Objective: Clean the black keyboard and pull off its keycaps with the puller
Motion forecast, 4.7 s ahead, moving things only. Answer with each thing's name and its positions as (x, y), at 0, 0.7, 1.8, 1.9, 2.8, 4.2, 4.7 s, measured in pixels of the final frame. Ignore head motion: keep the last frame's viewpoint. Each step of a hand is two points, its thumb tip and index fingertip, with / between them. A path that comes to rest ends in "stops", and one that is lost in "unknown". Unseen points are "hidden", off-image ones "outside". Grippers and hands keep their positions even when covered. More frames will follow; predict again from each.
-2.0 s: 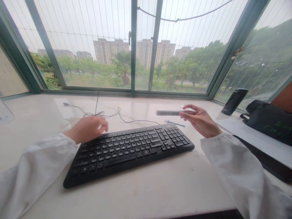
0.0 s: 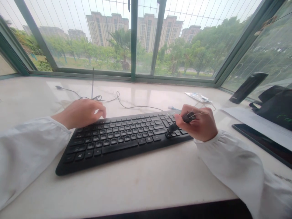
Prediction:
black keycap puller with wire loops: (182, 122) (187, 122) (178, 117) (179, 117) (174, 118) (189, 105) (193, 100)
left hand: (100, 113)/(103, 117) (100, 114)/(103, 118) (101, 115)/(103, 119) (100, 114)/(103, 119) (100, 115)/(103, 119) (100, 113)/(102, 118) (119, 135)/(125, 115)
right hand: (177, 116)/(186, 123) (183, 115)/(191, 123) (165, 125)/(173, 124) (166, 127)/(172, 125) (165, 128)/(171, 129) (185, 108)/(187, 99) (190, 102)/(195, 85)

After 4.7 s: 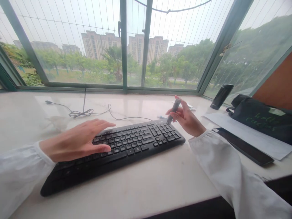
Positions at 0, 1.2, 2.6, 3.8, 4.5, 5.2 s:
black keycap puller with wire loops: (174, 111) (176, 108) (182, 133) (179, 128) (179, 133) (180, 143)
black wired keyboard: (121, 148) (84, 159) (91, 162) stops
left hand: (109, 147)/(116, 127) (57, 178)/(93, 136) (147, 136)/(148, 134) (146, 136)/(147, 136) stops
right hand: (171, 113)/(174, 98) (167, 119)/(165, 117) (167, 137)/(168, 137) (163, 134)/(160, 133) (162, 136)/(160, 136) (163, 136)/(159, 140)

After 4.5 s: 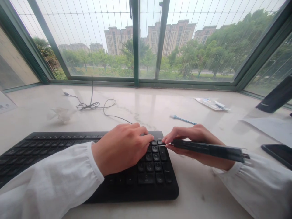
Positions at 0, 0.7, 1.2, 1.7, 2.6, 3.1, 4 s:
black keycap puller with wire loops: (201, 148) (201, 168) (201, 178) (200, 181) (197, 186) (196, 139) (207, 140)
left hand: (147, 143)/(149, 142) (146, 144)/(149, 142) (147, 144)/(149, 142) (147, 144)/(148, 143) (148, 144)/(149, 143) (147, 144)/(147, 144) (155, 142)/(153, 143)
right hand: (170, 147)/(168, 146) (172, 148)/(166, 153) (176, 149)/(166, 154) (175, 151)/(166, 156) (174, 154)/(163, 157) (164, 143)/(166, 142) (174, 147)/(171, 144)

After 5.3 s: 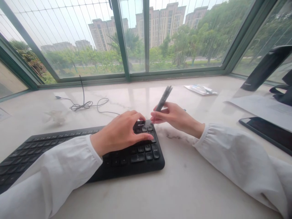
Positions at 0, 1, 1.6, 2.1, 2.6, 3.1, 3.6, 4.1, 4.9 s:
black keycap puller with wire loops: (162, 103) (166, 103) (166, 105) (167, 103) (167, 106) (166, 106) (167, 105) (177, 109) (185, 99)
left hand: (153, 137)/(147, 122) (148, 138)/(151, 123) (147, 139)/(150, 122) (146, 144)/(151, 121) (150, 148)/(153, 126) (151, 146)/(153, 128) (151, 146)/(152, 127) (152, 149)/(150, 130) (161, 141)/(156, 134)
right hand: (150, 113)/(153, 113) (150, 118)/(158, 117) (152, 117)/(155, 117) (153, 119)/(157, 117) (157, 124)/(160, 123) (155, 125)/(159, 124) (155, 124)/(160, 122) (153, 128)/(166, 125) (163, 107)/(165, 110)

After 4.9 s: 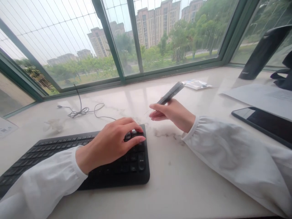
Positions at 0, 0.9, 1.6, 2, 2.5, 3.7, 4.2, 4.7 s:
black keycap puller with wire loops: (168, 96) (152, 105) (146, 105) (143, 107) (142, 106) (140, 108) (137, 109) (136, 109)
left hand: (144, 140)/(142, 134) (136, 129)/(134, 126) (138, 130)/(135, 132) (135, 128)/(136, 135) (136, 128)/(136, 135) (131, 126)/(131, 135) (130, 127)/(129, 137) (131, 126)/(128, 137)
right hand: (148, 107)/(150, 110) (136, 119)/(144, 121) (134, 124)/(139, 123) (137, 132)/(138, 128) (139, 127)/(140, 126) (134, 129)/(140, 129) (133, 130)/(137, 130) (131, 126)/(139, 129)

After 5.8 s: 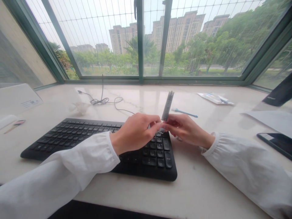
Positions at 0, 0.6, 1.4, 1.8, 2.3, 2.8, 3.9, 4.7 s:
black keycap puller with wire loops: (167, 109) (165, 108) (159, 122) (160, 120) (159, 114) (159, 112) (160, 107) (157, 109)
left hand: (162, 125)/(157, 133) (163, 126)/(155, 135) (161, 114)/(154, 128) (166, 117)/(157, 126) (167, 115)/(155, 126) (165, 114)/(156, 125) (167, 114)/(162, 118) (164, 113)/(158, 121)
right hand: (163, 125)/(166, 129) (164, 127)/(167, 131) (164, 129)/(167, 135) (163, 130)/(163, 135) (164, 129)/(165, 131) (164, 128)/(168, 133) (167, 132)/(171, 136) (166, 130)/(168, 136)

